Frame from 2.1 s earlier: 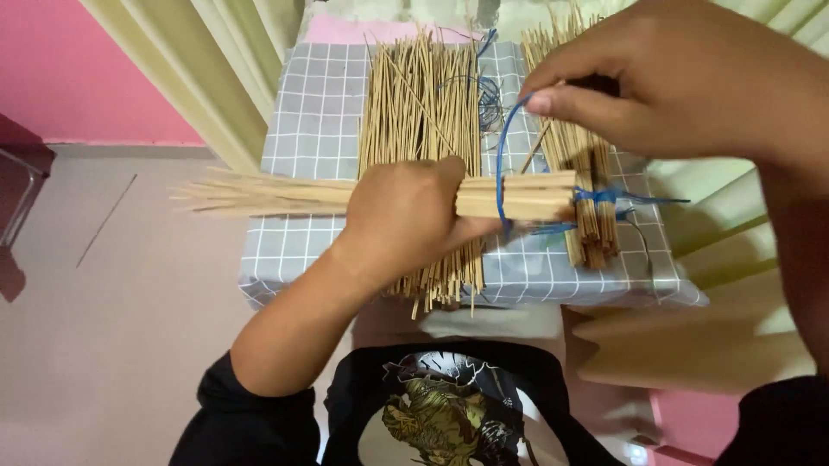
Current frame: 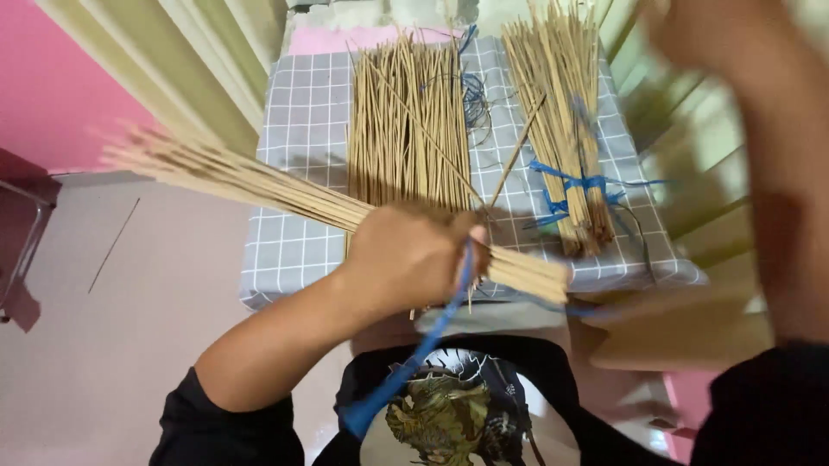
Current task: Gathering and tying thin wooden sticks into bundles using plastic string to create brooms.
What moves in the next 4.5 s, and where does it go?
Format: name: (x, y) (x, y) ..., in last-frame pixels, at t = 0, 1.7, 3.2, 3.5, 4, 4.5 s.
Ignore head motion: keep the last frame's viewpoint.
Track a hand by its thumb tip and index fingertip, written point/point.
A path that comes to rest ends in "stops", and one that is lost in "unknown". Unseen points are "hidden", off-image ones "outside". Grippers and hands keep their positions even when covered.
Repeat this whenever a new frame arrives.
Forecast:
bundle of thin wooden sticks: (343, 215) (271, 174) (291, 202) (277, 210) (329, 217) (377, 147)
blue plastic string: (459, 287) (400, 181) (427, 221) (414, 201) (450, 239) (519, 259)
left hand: (477, 249)/(462, 250) (417, 177)/(402, 177) (436, 210)/(418, 210) (404, 185)/(393, 191) (449, 216)/(437, 223) (486, 242)/(490, 228)
right hand: (638, 79)/outside (476, 252)/(475, 266) (493, 245)/(511, 262) (413, 288)/(454, 329) (472, 284)/(465, 281) (485, 273)/(531, 204)

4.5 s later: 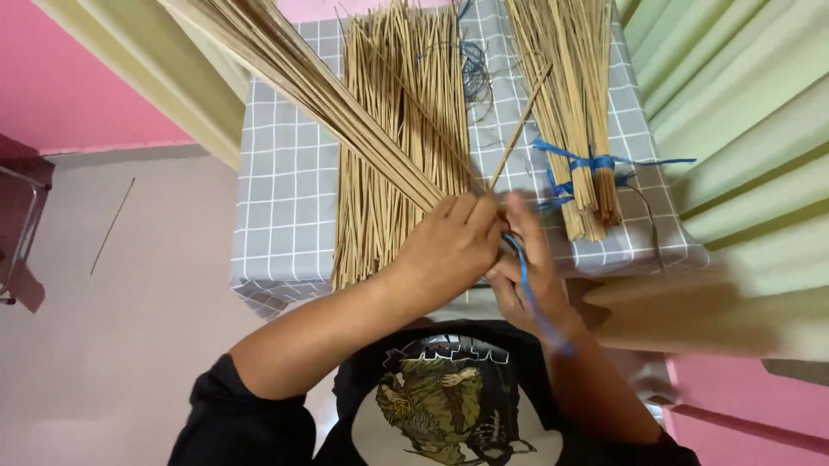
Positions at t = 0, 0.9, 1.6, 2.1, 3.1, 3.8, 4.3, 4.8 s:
bundle of thin wooden sticks: (360, 132) (440, 148) (451, 157) (458, 165) (464, 171) (480, 165) (619, 93) (583, 83)
blue plastic string: (516, 252) (481, 254) (466, 232) (466, 260) (467, 248) (496, 266) (624, 181) (594, 151)
left hand: (480, 233)/(485, 218) (467, 244)/(476, 232) (466, 243)/(470, 232) (449, 249)/(459, 227) (413, 214)/(388, 200) (459, 266)/(456, 231) (387, 277)/(383, 260) (391, 277)/(389, 258)
right hand: (479, 267)/(529, 193) (515, 271)/(481, 238) (477, 229)/(465, 215) (468, 254)/(467, 259) (513, 265)/(511, 265) (488, 285)/(505, 241) (616, 213)/(646, 146) (587, 169)/(601, 166)

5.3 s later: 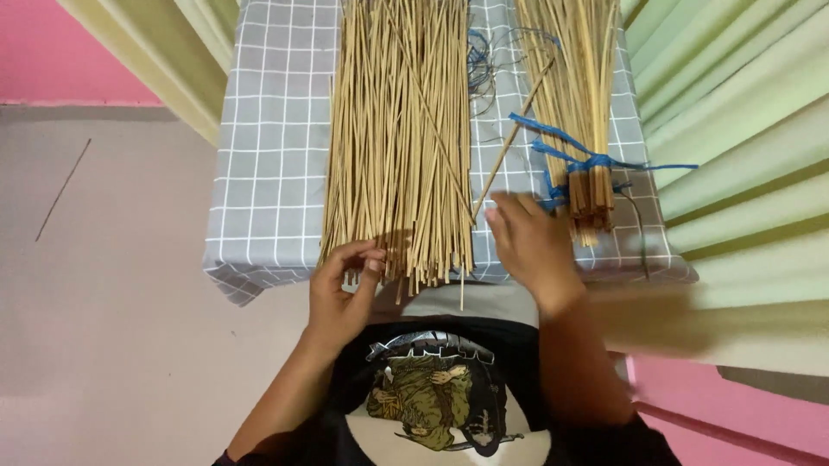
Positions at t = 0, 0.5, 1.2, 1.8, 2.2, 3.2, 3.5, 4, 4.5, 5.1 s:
loose bunch of thin wooden sticks: hidden (490, 75) (481, 122) (53, 137) (235, 58) (386, 98) (359, 118) (244, 176) (159, 61) (250, 88)
left hand: (374, 263)/(375, 244) (360, 269)/(361, 252) (340, 251)/(335, 231) (168, 144)/(186, 181) (291, 161)/(303, 192) (427, 184)/(429, 186) (407, 191)/(426, 186) (302, 171)/(336, 176) (272, 136)/(296, 167) (336, 154)/(345, 186)
right hand: (499, 209)/(496, 200) (483, 140)/(476, 121) (479, 161)/(474, 146) (464, 227)/(456, 203) (446, 198)/(463, 197) (440, 219)/(432, 203) (418, 228)/(421, 217) (409, 245)/(394, 229) (447, 197)/(465, 207) (461, 178)/(459, 185)

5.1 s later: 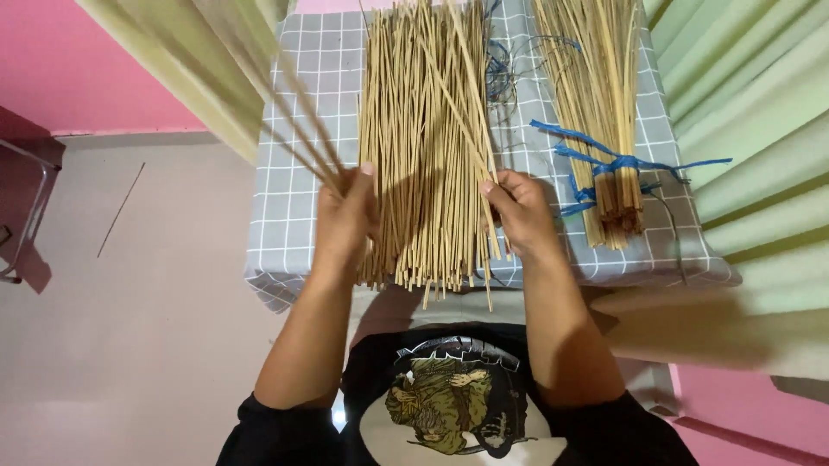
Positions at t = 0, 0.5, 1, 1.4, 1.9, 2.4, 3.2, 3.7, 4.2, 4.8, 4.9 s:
loose bunch of thin wooden sticks: (285, 110) (306, 108) (218, 152) (199, 133) (228, 81) (245, 115) (321, 119) (310, 139) (251, 150) (228, 211) (231, 198)
left hand: (362, 166)/(371, 195) (424, 165)/(426, 173) (393, 202)/(429, 180) (278, 128)/(289, 121) (321, 146)/(329, 178) (351, 158)/(364, 194) (439, 189)/(441, 184) (448, 204)/(440, 201) (419, 196)/(426, 198) (389, 197)/(430, 193) (383, 204)/(417, 210)
right hand: (483, 185)/(482, 191) (444, 237)/(440, 239) (429, 250)/(416, 272) (457, 227)/(442, 215) (473, 210)/(487, 197) (508, 194)/(505, 187) (462, 230)/(455, 226) (439, 234)/(443, 233) (451, 228)/(446, 240) (450, 234)/(443, 220) (448, 236)/(440, 217)

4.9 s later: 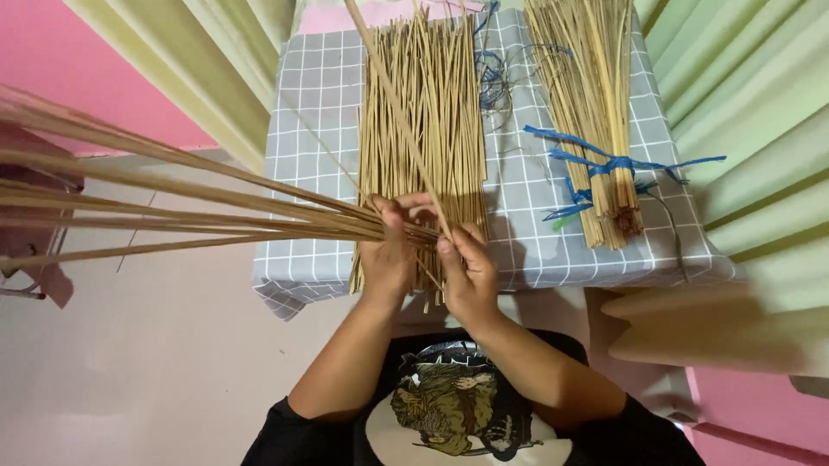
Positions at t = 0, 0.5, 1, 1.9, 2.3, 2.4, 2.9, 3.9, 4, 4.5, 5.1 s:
loose bunch of thin wooden sticks: (233, 207) (178, 119) (175, 153) (292, 133) (326, 119) (321, 116) (340, 127) (333, 124) (340, 124) (372, 138) (163, 165)
left hand: (377, 209)/(412, 215) (298, 154)/(306, 145) (304, 160)/(306, 184) (452, 201)/(449, 195) (416, 191)/(430, 191) (419, 192)/(428, 196) (444, 200)/(443, 204) (410, 194)/(423, 206) (419, 196)/(430, 207) (436, 205)/(433, 199) (239, 156)/(256, 175)
right hand: (444, 240)/(436, 221) (476, 191)/(490, 199) (481, 199)/(487, 190) (450, 222)/(456, 208) (446, 228)/(454, 215) (444, 228)/(453, 215) (445, 224)/(449, 207) (438, 226)/(440, 211) (437, 227)/(440, 210) (435, 230)/(437, 213) (501, 223)/(497, 218)

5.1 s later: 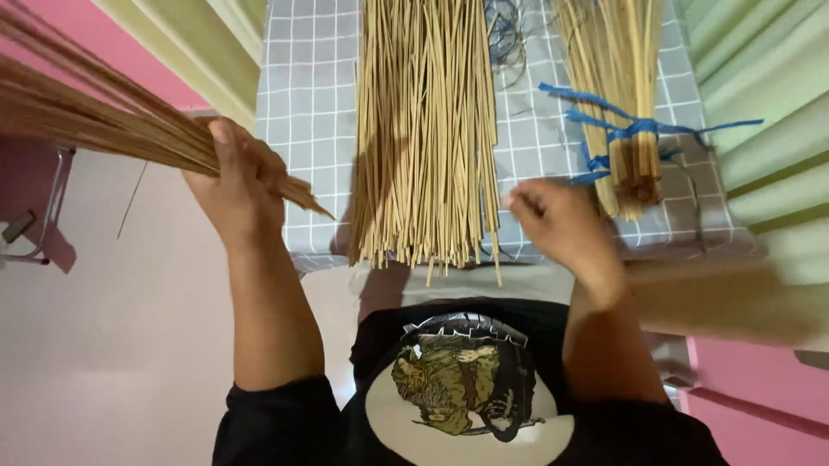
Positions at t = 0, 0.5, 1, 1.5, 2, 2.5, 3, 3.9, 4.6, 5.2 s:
loose bunch of thin wooden sticks: (136, 129) (182, 102) (182, 100) (176, 100) (168, 99) (158, 94) (152, 93) (288, 82) (307, 99) (293, 99)
left hand: (222, 119)/(243, 140) (311, 136)/(315, 155) (305, 131)/(320, 160) (306, 135)/(316, 162) (304, 131)/(317, 164) (304, 132)/(316, 165) (289, 135)/(305, 163) (401, 153)/(421, 159) (424, 160)/(410, 179) (388, 144)/(397, 150)
right hand: (512, 194)/(509, 189) (495, 265)/(491, 211) (463, 150)/(488, 121) (477, 129)/(489, 120) (479, 133)/(495, 111) (513, 122)/(502, 104) (543, 117)/(542, 82) (478, 214)/(475, 185) (445, 253)/(435, 229) (460, 261)/(447, 273)

